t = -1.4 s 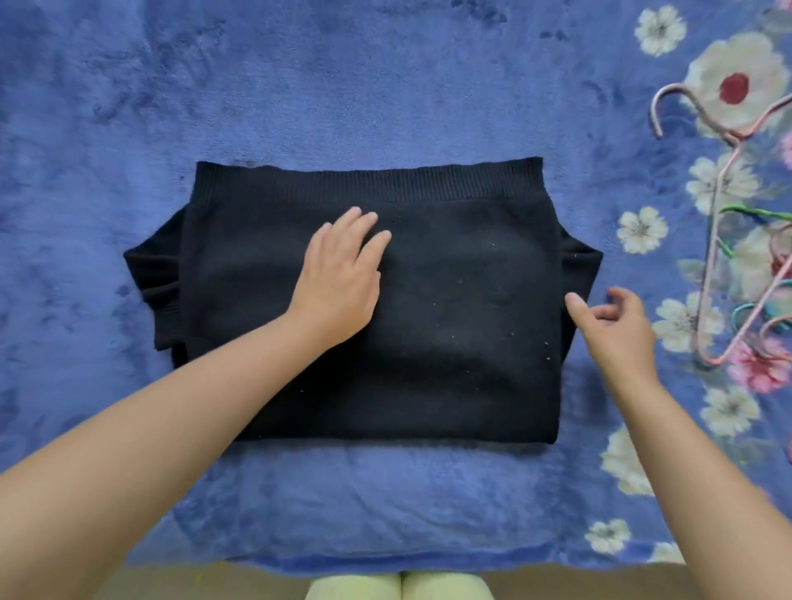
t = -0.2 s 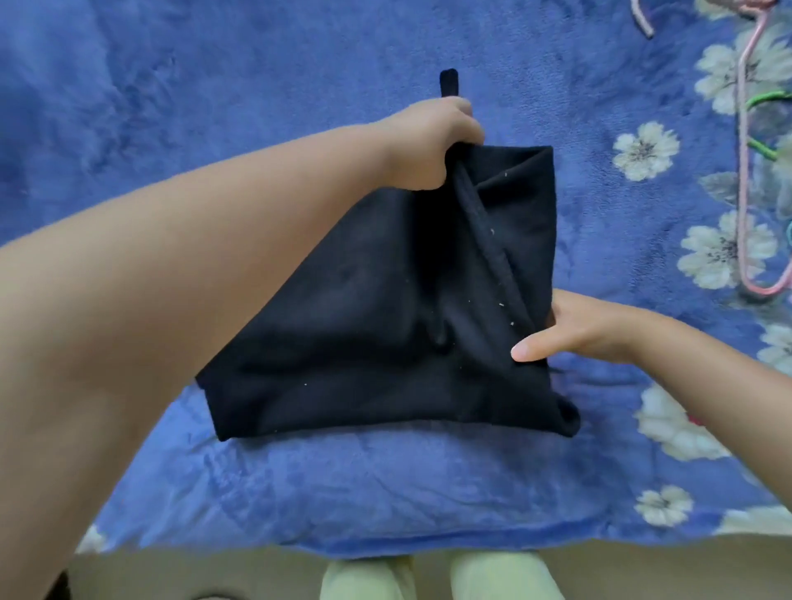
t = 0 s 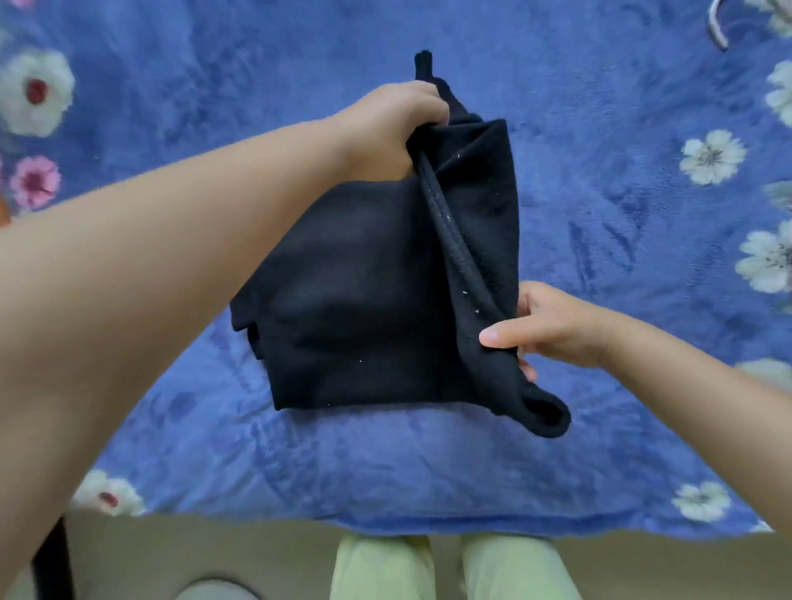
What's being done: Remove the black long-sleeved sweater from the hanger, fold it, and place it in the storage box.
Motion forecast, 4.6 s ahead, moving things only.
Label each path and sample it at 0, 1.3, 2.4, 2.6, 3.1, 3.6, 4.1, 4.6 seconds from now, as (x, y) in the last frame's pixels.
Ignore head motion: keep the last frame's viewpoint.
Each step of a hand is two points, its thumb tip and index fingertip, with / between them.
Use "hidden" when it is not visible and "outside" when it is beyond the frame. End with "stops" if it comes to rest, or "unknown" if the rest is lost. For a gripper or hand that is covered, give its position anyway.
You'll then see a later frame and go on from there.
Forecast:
black sweater: (396, 272) (382, 270) (365, 281) (320, 275) (31, 318) outside outside (40, 315)
left hand: (409, 150)/(422, 143) (218, 257)/(213, 235) (209, 361)/(216, 309) (125, 389)/(139, 334) outside outside outside outside
right hand: (476, 353)/(492, 361) (362, 275)/(374, 268) (324, 236)/(301, 242) (245, 240)/(221, 236) outside outside outside outside

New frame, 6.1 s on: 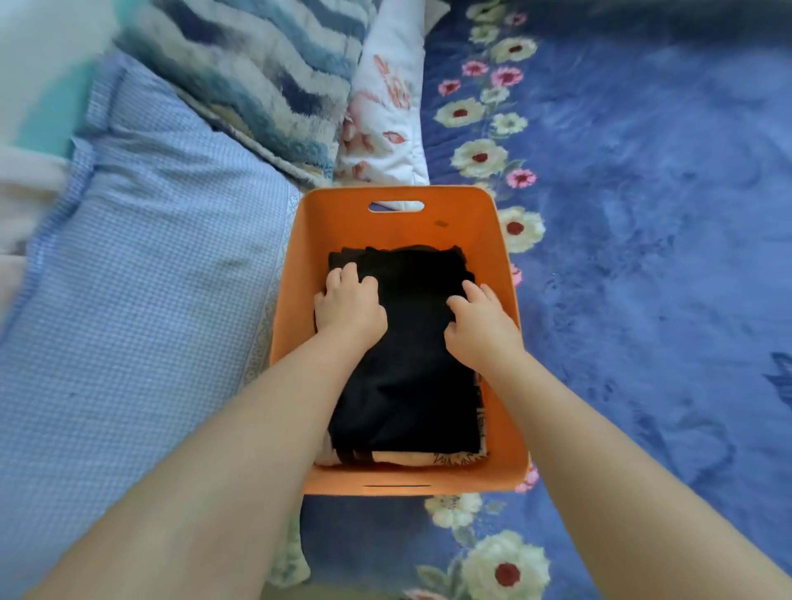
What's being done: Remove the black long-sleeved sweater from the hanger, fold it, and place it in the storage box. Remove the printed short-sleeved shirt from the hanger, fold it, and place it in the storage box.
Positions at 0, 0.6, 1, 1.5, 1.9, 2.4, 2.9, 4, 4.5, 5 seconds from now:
left hand: (369, 297)/(368, 282) outside unknown

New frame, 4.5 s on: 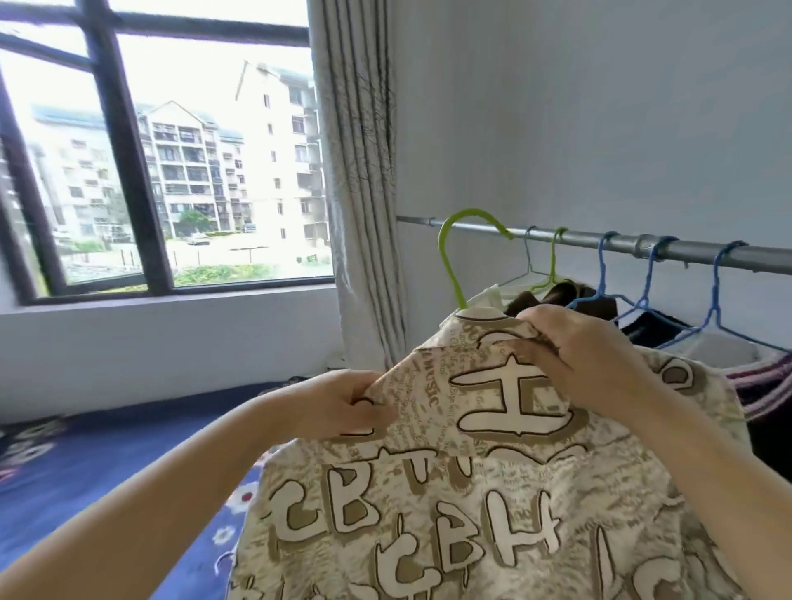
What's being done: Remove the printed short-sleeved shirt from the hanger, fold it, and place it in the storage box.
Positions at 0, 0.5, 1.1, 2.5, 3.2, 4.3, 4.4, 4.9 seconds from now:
beige letter-print short-sleeved shirt: (476, 489) (303, 493) (275, 441) (361, 391) (377, 395) (341, 428) (326, 432) (295, 432)
lime green wire hanger: (464, 309) (227, 285) (261, 281) (265, 290) (253, 306) (307, 294) (298, 298) (308, 262)
left hand: (399, 412)/(396, 419) (57, 452)/(110, 435) (204, 366)/(185, 370) (155, 297)/(158, 297) (121, 290)/(165, 317) (252, 296)/(259, 301) (244, 300)/(253, 301) (179, 317)/(193, 313)
right hand: (501, 335)/(505, 314) (250, 305)/(304, 291) (232, 310)/(245, 323) (266, 262)/(289, 275) (258, 269)/(258, 272) (333, 286)/(325, 288) (327, 291)/(316, 290) (337, 269)/(333, 264)

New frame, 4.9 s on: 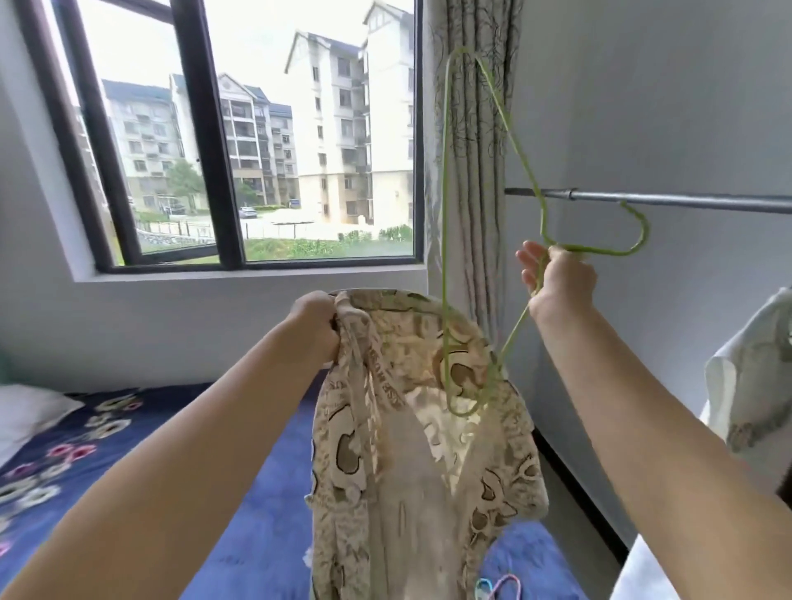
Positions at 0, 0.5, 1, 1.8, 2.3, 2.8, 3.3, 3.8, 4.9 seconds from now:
beige letter-print short-sleeved shirt: (415, 452) (369, 506) outside (274, 566) outside outside outside outside hidden
lime green wire hanger: (497, 241) (528, 412) outside outside stops
left hand: (324, 313)/(346, 310) (370, 325)/(375, 331) (369, 498)/(372, 504) (189, 421)/(208, 434) outside outside outside outside unknown
right hand: (551, 254)/(545, 246) (512, 366)/(503, 353) outside (348, 442)/(343, 450) (83, 411)/(163, 359) outside (23, 319)/(11, 348) outside outside

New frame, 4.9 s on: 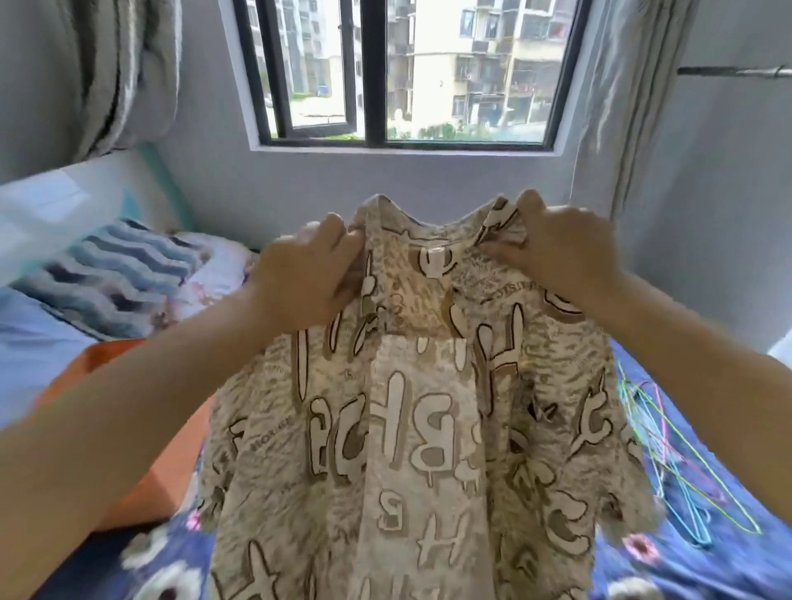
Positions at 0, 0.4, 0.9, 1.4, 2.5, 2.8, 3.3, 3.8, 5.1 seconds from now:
beige letter-print short-sleeved shirt: (421, 427) (396, 388) (391, 363) (396, 406) (390, 410) (394, 424) (394, 439) (389, 424) (398, 441)
left hand: (356, 276)/(345, 248) (342, 324)/(344, 294) (365, 313)/(363, 293) (377, 359)/(370, 359) (374, 367)/(375, 369) (381, 423)/(376, 428) (379, 533)/(377, 496) (368, 499)/(370, 502) (415, 549)/(408, 547)
right hand: (478, 242)/(525, 197) (431, 279)/(457, 263) (413, 289)/(431, 279) (401, 363)/(412, 360) (402, 369)/(400, 372) (408, 428)/(415, 433) (424, 492)/(427, 491) (415, 503)/(419, 498) (546, 555)/(530, 539)

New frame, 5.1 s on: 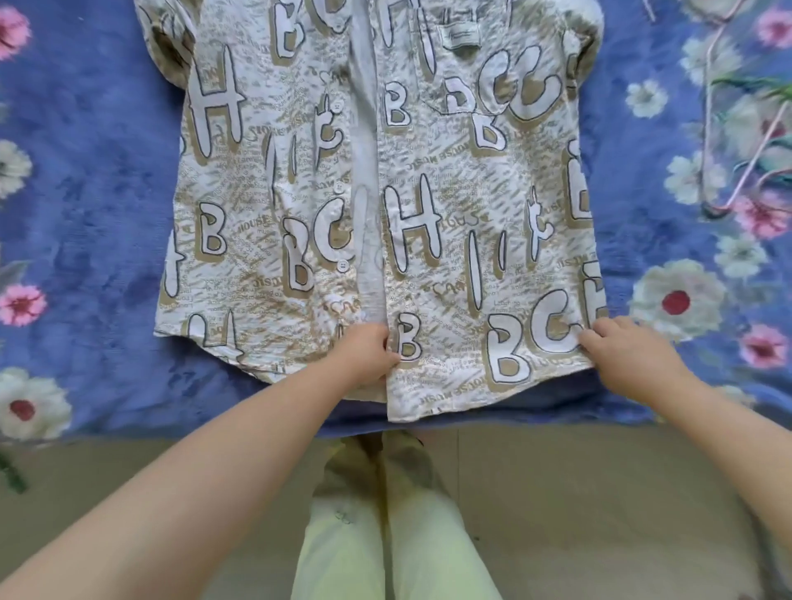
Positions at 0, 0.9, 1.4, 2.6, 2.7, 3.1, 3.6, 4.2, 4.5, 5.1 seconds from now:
beige letter-print short-sleeved shirt: (377, 161) (375, 153) (364, 158) (369, 160) (369, 160) (374, 122) (389, 91) (393, 74) (392, 92) (395, 125)
left hand: (400, 350)/(388, 350) (197, 337)/(183, 280) (174, 309)/(192, 302) (260, 112)/(272, 114) (274, 70)/(280, 67) outside outside outside outside (389, 106)/(366, 101)
right hand: (609, 365)/(587, 336) (331, 306)/(353, 297) (379, 305)/(407, 290) (434, 117)/(434, 133) (455, 67)/(452, 88) outside outside outside outside (426, 116)/(427, 132)

